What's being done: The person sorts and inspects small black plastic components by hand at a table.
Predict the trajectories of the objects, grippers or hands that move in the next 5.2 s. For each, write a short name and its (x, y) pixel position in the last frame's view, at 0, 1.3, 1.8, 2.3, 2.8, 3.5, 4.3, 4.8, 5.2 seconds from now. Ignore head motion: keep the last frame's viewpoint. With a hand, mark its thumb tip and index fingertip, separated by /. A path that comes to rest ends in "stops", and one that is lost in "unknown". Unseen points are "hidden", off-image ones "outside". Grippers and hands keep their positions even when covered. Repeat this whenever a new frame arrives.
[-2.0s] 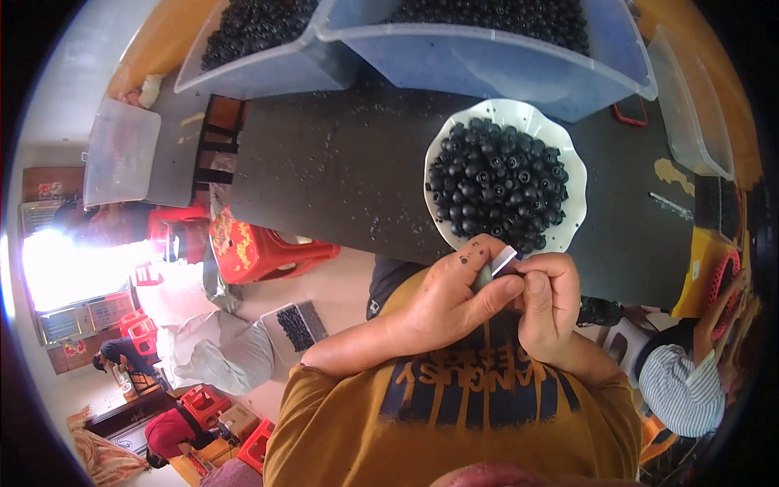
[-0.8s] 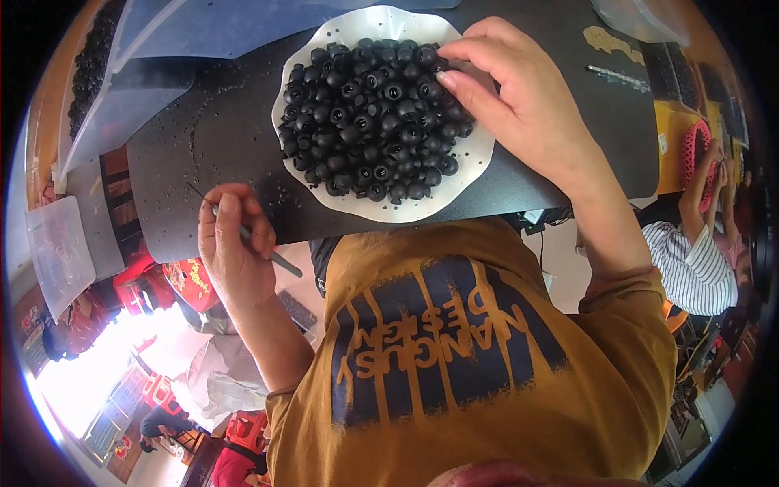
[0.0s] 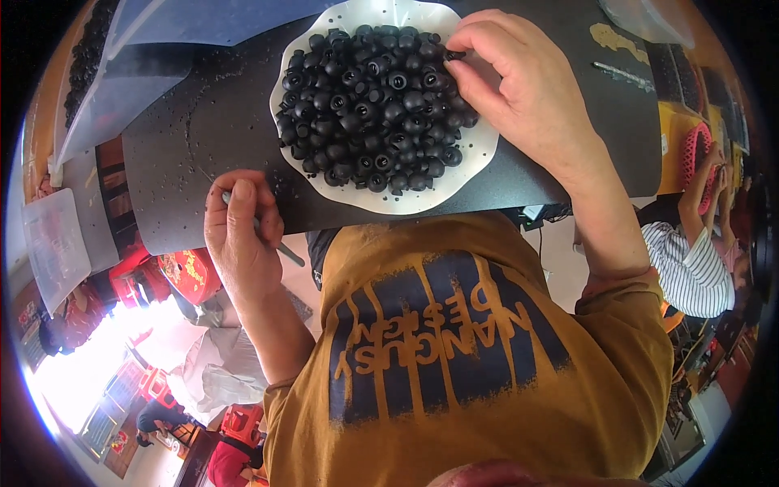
craft knife with grey-green handle: (256, 224) (367, 237) (373, 240) (391, 232) (399, 243) (380, 225) (359, 233) (87, 191) (234, 201)
small black plastic cap: (454, 56) (414, 223) (406, 236) (413, 241) (400, 237) (401, 232) hidden hidden hidden
left hand: (239, 183)/(255, 179) (431, 270)/(391, 216) (433, 274)/(387, 221) (445, 269)/(387, 224) (442, 264)/(383, 228) (438, 263)/(375, 215) (393, 219)/(353, 189) unknown
right hand: (459, 56)/(468, 37) (438, 202)/(408, 197) (423, 225)/(399, 216) (425, 216)/(411, 221) (420, 222)/(410, 227) (419, 204)/(405, 217) (444, 197)/(419, 174) (504, 103)/(500, 83) (472, 76)/(470, 60)

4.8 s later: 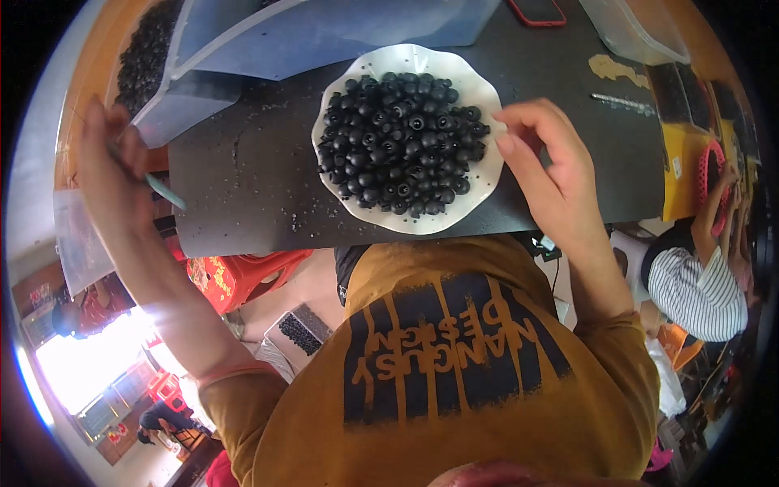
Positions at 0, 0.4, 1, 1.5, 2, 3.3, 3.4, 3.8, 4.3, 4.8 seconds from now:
craft knife with grey-green handle: (148, 179) (283, 209) (330, 223) (345, 229) (374, 245) (421, 251) (422, 252) (423, 254) (419, 255) (418, 247)
small black plastic cap: (471, 114) (471, 107) (473, 96) (491, 90) (541, 158) (493, 215) (489, 222) (454, 254) (436, 263) (434, 253)
left hand: (105, 97)/(121, 87) (293, 183)/(302, 172) (356, 215)/(361, 201) (375, 223)/(376, 208) (405, 241)/(407, 228) (460, 255)/(453, 235) (464, 258)/(451, 233) (473, 291)/(432, 237) (466, 295)/(425, 241) (472, 283)/(421, 237)
right hand: (508, 141)/(505, 125) (485, 118)/(484, 104) (483, 108)/(489, 99) (499, 104)/(502, 93) (545, 167)/(528, 137) (510, 228)/(493, 188) (509, 229)/(492, 193) (477, 258)/(464, 228) (460, 244)/(437, 246) (459, 233)/(434, 239)

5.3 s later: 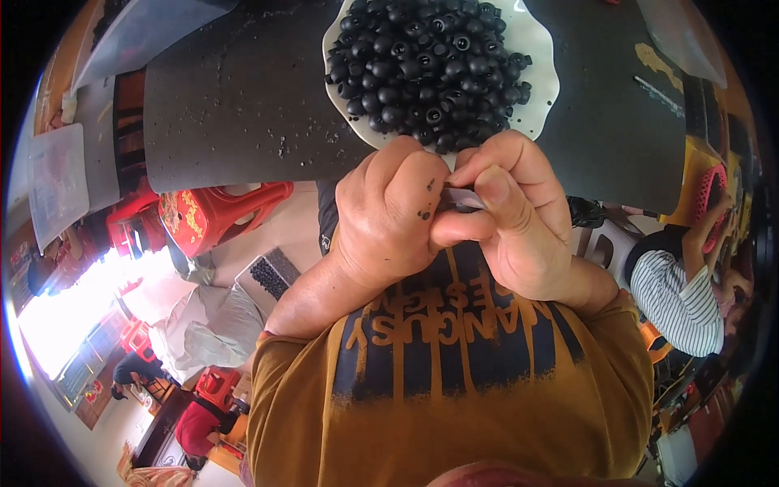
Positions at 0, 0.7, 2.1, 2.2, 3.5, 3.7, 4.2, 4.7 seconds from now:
craft knife with grey-green handle: (447, 196) (403, 190) (292, 187) (293, 185) (388, 183) (416, 195) (427, 191) (451, 186)
small black plastic cap: (519, 61) (519, 61) (519, 61) (526, 62) (484, 172) (464, 196) (460, 195) (461, 177)
left hand: (498, 230)/(433, 181) (476, 247)/(406, 185) (251, 121)/(278, 116) (254, 124)/(279, 119) (450, 203)/(420, 162) (493, 254)/(436, 171) (488, 239)/(434, 173) (487, 209)/(427, 173)
right hand: (498, 181)/(465, 182) (508, 167)/(463, 172) (555, 79)/(554, 56) (542, 74)/(540, 52) (532, 147)/(482, 151) (495, 167)/(459, 172) (492, 167)/(466, 161) (489, 156)/(472, 163)

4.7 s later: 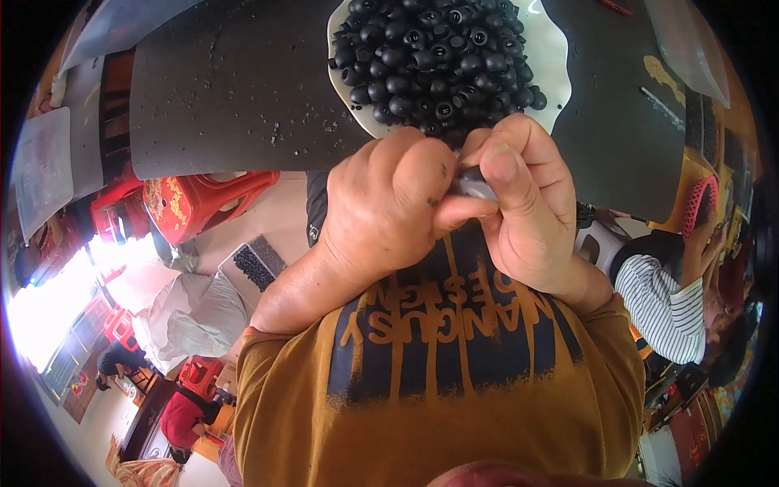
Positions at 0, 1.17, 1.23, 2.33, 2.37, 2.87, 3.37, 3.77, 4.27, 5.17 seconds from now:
craft knife with grey-green handle: (458, 186) (175, 33) outside (274, 129) (274, 130) (295, 137) (347, 155) (378, 172) (436, 183) (450, 181)
small black plastic cap: hidden hidden hidden (542, 99) (541, 99) (563, 112) (572, 155) (509, 163) (501, 179) (483, 186)
left hand: (494, 212)/(432, 171) outside unknown
right hand: (506, 160)/(486, 165) (531, 181)/(527, 134) (537, 177)/(538, 134) (542, 114)/(551, 101) (543, 115)/(553, 102) (554, 124)/(573, 114) (606, 156)/(548, 129) (541, 177)/(485, 134) (538, 194)/(480, 158) (520, 192)/(493, 172)

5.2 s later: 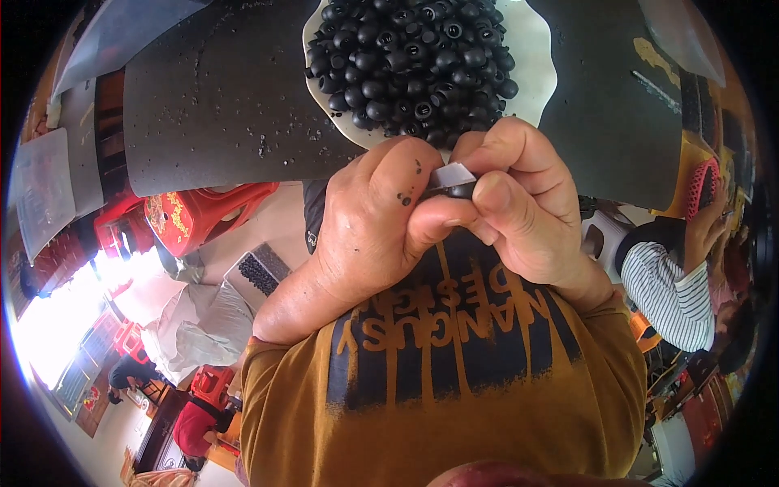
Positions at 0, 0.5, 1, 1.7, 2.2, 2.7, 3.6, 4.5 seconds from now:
craft knife with grey-green handle: (431, 184) (429, 192) (415, 202) (148, 80) (236, 130) (258, 152) (349, 173) (400, 197)
small black plastic cap: hidden hidden hidden hidden hidden (493, 32) (479, 148) (460, 188)
left hand: (484, 227)/(432, 167) (478, 232)/(420, 183) (475, 248)/(414, 193) (181, 12)/(175, 5) (239, 82)/(263, 68) (260, 111)/(283, 105) (412, 169)/(407, 140) (474, 231)/(426, 176)
right hand: (501, 192)/(472, 173) (483, 199)/(467, 182) (494, 199)/(465, 183) (502, 201)/(491, 162) (581, 118)/(580, 99) (508, 48)/(511, 28) (510, 171)/(463, 133) (491, 179)/(444, 164)

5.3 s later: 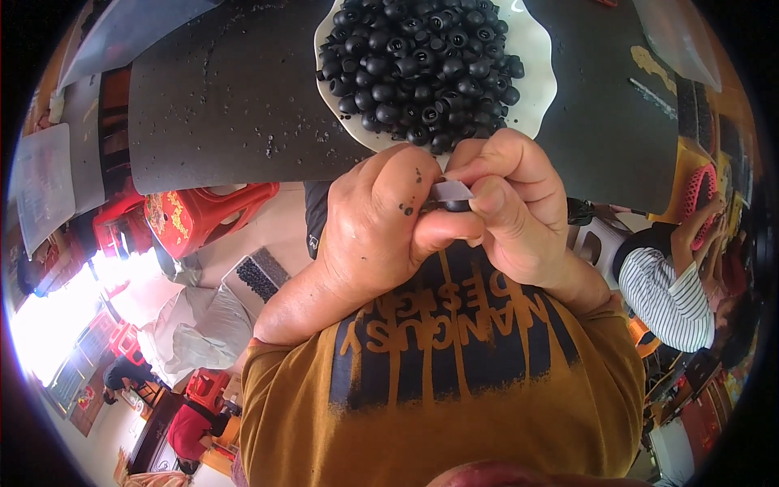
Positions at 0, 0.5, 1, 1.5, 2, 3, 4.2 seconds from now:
craft knife with grey-green handle: (431, 196) (428, 193) (399, 167) (122, 75) (203, 108) (198, 121) (204, 155)
small black plastic cap: (458, 202) (447, 179) hidden hidden hidden hidden hidden
left hand: (489, 244)/(427, 179) (486, 226)/(418, 178) (447, 176)/(423, 151) unknown
right hand: (486, 190)/(460, 182) (479, 176)/(455, 168) (475, 177)/(462, 154) (570, 135)/(569, 118) (581, 135)/(590, 125) (569, 154)/(580, 144) (497, 77)/(493, 57)

